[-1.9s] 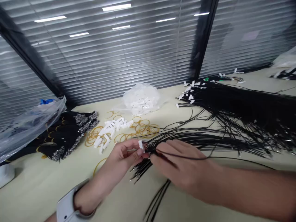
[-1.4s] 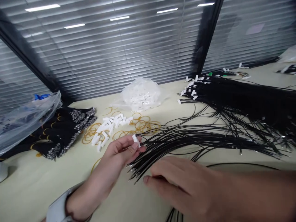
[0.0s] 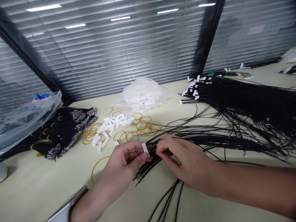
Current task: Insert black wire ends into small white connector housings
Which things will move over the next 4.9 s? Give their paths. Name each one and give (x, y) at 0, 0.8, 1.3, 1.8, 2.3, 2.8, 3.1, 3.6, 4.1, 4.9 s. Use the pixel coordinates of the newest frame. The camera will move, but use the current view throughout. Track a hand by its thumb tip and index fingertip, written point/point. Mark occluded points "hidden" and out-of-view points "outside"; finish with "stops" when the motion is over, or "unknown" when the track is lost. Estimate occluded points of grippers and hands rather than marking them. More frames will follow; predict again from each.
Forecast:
white connector housing with black wires: (145, 149) (143, 144) (140, 142) (139, 141) (140, 142) (142, 146) (143, 149) (145, 152) (142, 147) (138, 142)
few black wires with metal tips: (170, 197) (165, 209) (157, 151) (159, 145) (158, 145) (158, 148) (157, 152) (157, 151) hidden hidden
left hand: (154, 154)/(154, 155) (149, 148)/(147, 149) (144, 144)/(144, 145) (143, 143)/(143, 145) (145, 144)/(146, 141) (147, 148)/(148, 146) (147, 152)/(149, 152) (147, 155)/(150, 156) (146, 143)/(145, 134) (144, 143)/(141, 137)
right hand: (165, 151)/(161, 158) (179, 221)/(168, 212) (165, 151)/(159, 155) (167, 144)/(165, 149) (165, 143)/(164, 149) (165, 145)/(166, 152) (165, 152)/(166, 159) (163, 154)/(162, 160) (161, 159)/(156, 150) (167, 141)/(158, 130)

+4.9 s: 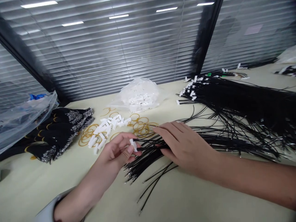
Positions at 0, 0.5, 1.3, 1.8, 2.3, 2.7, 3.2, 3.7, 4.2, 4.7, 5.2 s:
white connector housing with black wires: (134, 145) (134, 145) (135, 146) (137, 145) (137, 145) (138, 147) (140, 150) (142, 156) (143, 157) (144, 162) (144, 165)
few black wires with metal tips: (155, 180) (156, 183) (152, 156) (153, 153) (156, 145) (156, 144) (157, 144) (156, 150) (155, 152) (154, 161) (155, 157)
left hand: (139, 146)/(137, 139) (139, 145)/(137, 139) (139, 146)/(139, 140) (142, 149)/(142, 141) (141, 148)/(141, 140) (143, 149)/(143, 141) (144, 152)/(147, 145) (146, 156)/(150, 152) (147, 156)/(151, 151) (148, 162)/(151, 157) (150, 166)/(150, 160)
right hand: (163, 142)/(155, 132) (159, 199)/(163, 179) (159, 155)/(157, 162) (158, 151)/(158, 159) (163, 146)/(166, 153) (163, 146)/(165, 152) (164, 144)/(164, 150) (163, 148)/(162, 155) (163, 150)/(162, 157) (162, 160)/(163, 168) (163, 157)/(166, 164)

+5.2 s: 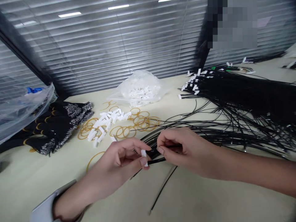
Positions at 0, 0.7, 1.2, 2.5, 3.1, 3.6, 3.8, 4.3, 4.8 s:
white connector housing with black wires: (144, 157) (147, 158) (145, 150) (149, 156) (139, 140) (139, 137) (138, 136) (139, 131) (137, 134)
left hand: (150, 158)/(150, 153) (150, 159)/(151, 158) (150, 150)/(148, 148) (149, 161)/(158, 155) (139, 137)/(142, 130) (142, 139)/(144, 144) (140, 137)/(141, 136) (138, 132)/(140, 129) (137, 132)/(137, 138)
right hand: (163, 150)/(167, 156) (159, 149)/(164, 156) (161, 145)/(159, 152) (161, 147)/(159, 156) (159, 142)/(155, 130) (153, 141)/(167, 148) (157, 147)/(161, 145) (151, 141)/(173, 147) (154, 139)/(166, 146)

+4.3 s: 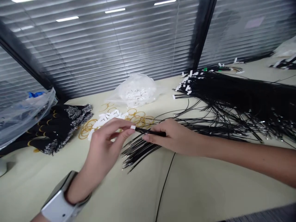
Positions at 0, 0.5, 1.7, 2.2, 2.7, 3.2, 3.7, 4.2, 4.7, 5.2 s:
white connector housing with black wires: (133, 128) (132, 131) (154, 55) (179, 58) (196, 60) (207, 61) hidden hidden hidden hidden
left hand: (133, 129)/(135, 127) (132, 130)/(132, 135) (181, 135)/(183, 120) (177, 133)/(183, 121) (176, 135)/(181, 125) (162, 135)/(173, 126) (112, 120)/(116, 116) (102, 128)/(110, 131) (104, 127)/(109, 124) (111, 130)/(115, 118)
right hand: (143, 136)/(164, 142) (146, 135)/(158, 141) (162, 70)/(162, 88) unknown

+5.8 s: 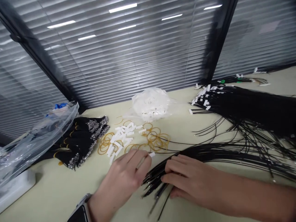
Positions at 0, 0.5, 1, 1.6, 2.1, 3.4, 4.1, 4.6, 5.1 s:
small white connector housing: (152, 155) (150, 152) (150, 153) hidden hidden (149, 158) (151, 163) (151, 164) (151, 165)
bundle of loose black wires: (197, 153) (201, 157) (209, 158) (208, 158) (209, 159) (214, 154) stops
black wire with metal tip: hidden hidden hidden hidden hidden (166, 154) (167, 161) stops
left hand: (147, 163)/(151, 163) (141, 161)/(150, 156) (141, 158)/(149, 153) (148, 159)/(146, 153) (144, 158)/(148, 150) (154, 160)/(153, 154) (159, 169)/(152, 164) (160, 170)/(151, 165) (162, 174)/(150, 169)
right hand: (170, 192)/(166, 184) (175, 174)/(175, 179) (167, 168)/(170, 172) (170, 175)/(170, 180) (171, 171)/(170, 176) (175, 153)/(174, 156) (174, 160)/(175, 166) (174, 162)/(174, 166) (175, 163)/(175, 168)

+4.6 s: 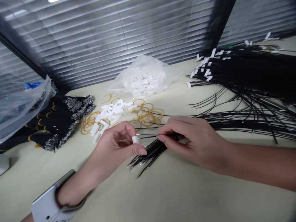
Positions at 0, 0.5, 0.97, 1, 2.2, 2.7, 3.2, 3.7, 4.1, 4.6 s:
small white connector housing: (136, 140) (136, 142) (138, 144) (138, 144) (133, 131) (139, 136) (139, 137) (143, 145) (141, 143) (145, 147)
black wire with metal tip: (154, 136) (154, 136) (153, 141) (154, 140) (149, 124) (154, 130) (154, 132) hidden hidden hidden
left hand: (147, 146)/(135, 141) (149, 150)/(135, 145) (151, 151)/(136, 146) (151, 151)/(136, 146) (136, 131)/(132, 132) (142, 137)/(140, 136) (143, 138)/(141, 139) (146, 145)/(146, 146) (145, 143)/(144, 143) (148, 147)/(146, 148)
right hand: (164, 136)/(163, 141) (165, 137)/(164, 142) (164, 140)/(163, 145) (164, 140)/(163, 145) (167, 134)/(164, 141) (167, 137)/(166, 142) (169, 139)/(166, 147) (165, 141)/(163, 146) (160, 141)/(162, 145) (161, 140)/(153, 125)

